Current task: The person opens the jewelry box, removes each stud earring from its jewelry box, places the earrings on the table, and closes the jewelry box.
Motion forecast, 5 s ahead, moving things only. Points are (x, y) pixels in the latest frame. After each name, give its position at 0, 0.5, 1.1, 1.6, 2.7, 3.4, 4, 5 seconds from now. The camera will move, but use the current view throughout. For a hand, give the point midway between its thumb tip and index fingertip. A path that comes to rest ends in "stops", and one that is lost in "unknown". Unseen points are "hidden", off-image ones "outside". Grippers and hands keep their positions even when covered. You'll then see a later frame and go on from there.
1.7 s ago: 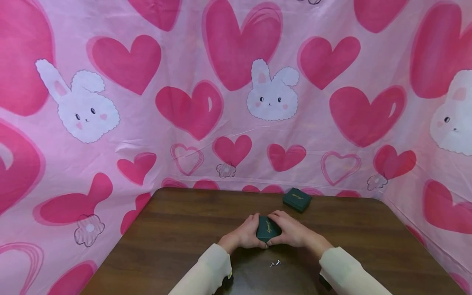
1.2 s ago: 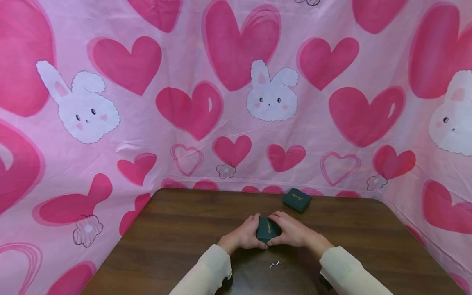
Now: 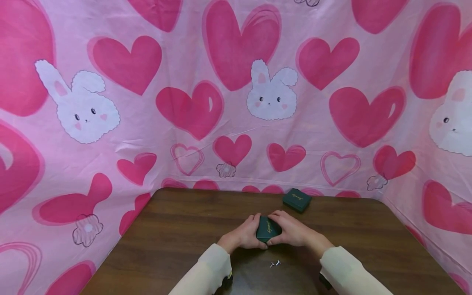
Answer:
dark green jewelry box lid: (269, 229) (269, 228) (269, 228) (270, 227) (270, 226) (274, 225) (276, 225) (280, 224)

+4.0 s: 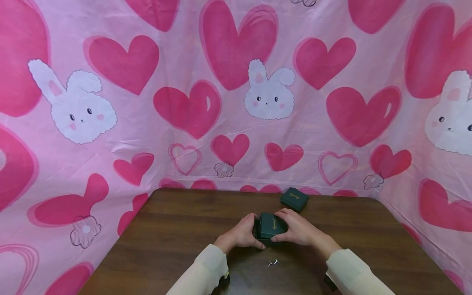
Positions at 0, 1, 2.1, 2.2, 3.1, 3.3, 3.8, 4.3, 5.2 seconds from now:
dark green jewelry box lid: (274, 225) (278, 223) (282, 221) (282, 221) (285, 222) (286, 222) (290, 222) (294, 221) (301, 223)
right hand: (274, 229) (278, 228) (282, 225) (282, 225) (285, 226) (287, 226) (291, 226) (295, 225) (301, 228)

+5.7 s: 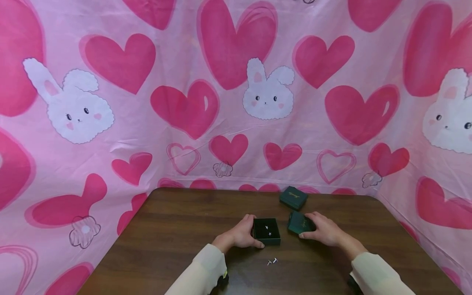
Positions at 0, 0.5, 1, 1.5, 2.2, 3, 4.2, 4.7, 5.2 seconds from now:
right hand: (303, 228) (306, 229) (307, 229) (307, 230) (305, 230) (301, 234) (279, 228) (275, 231) (272, 234)

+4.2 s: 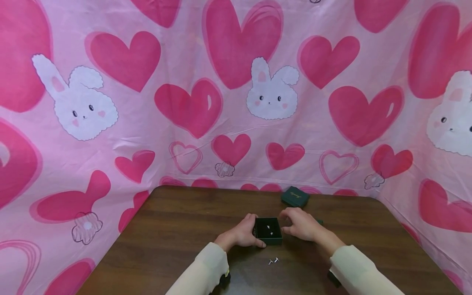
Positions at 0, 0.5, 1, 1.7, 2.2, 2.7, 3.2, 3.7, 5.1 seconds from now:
right hand: (281, 228) (277, 231) (274, 233) (272, 235) stops

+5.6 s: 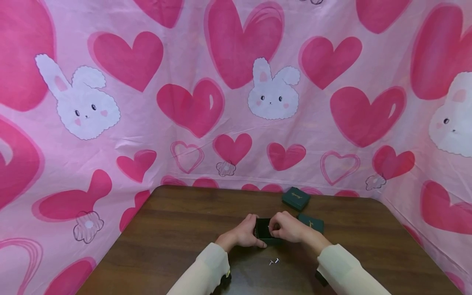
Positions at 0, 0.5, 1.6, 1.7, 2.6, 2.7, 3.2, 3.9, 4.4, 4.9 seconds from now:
silver stud earring: (271, 230) (271, 230) (272, 240) (272, 241) (273, 258) (273, 258) (277, 260) stops
right hand: (271, 236) (271, 233) (271, 244) (271, 245) (272, 260) (273, 261) (275, 255) (275, 243) (275, 238) (275, 236)

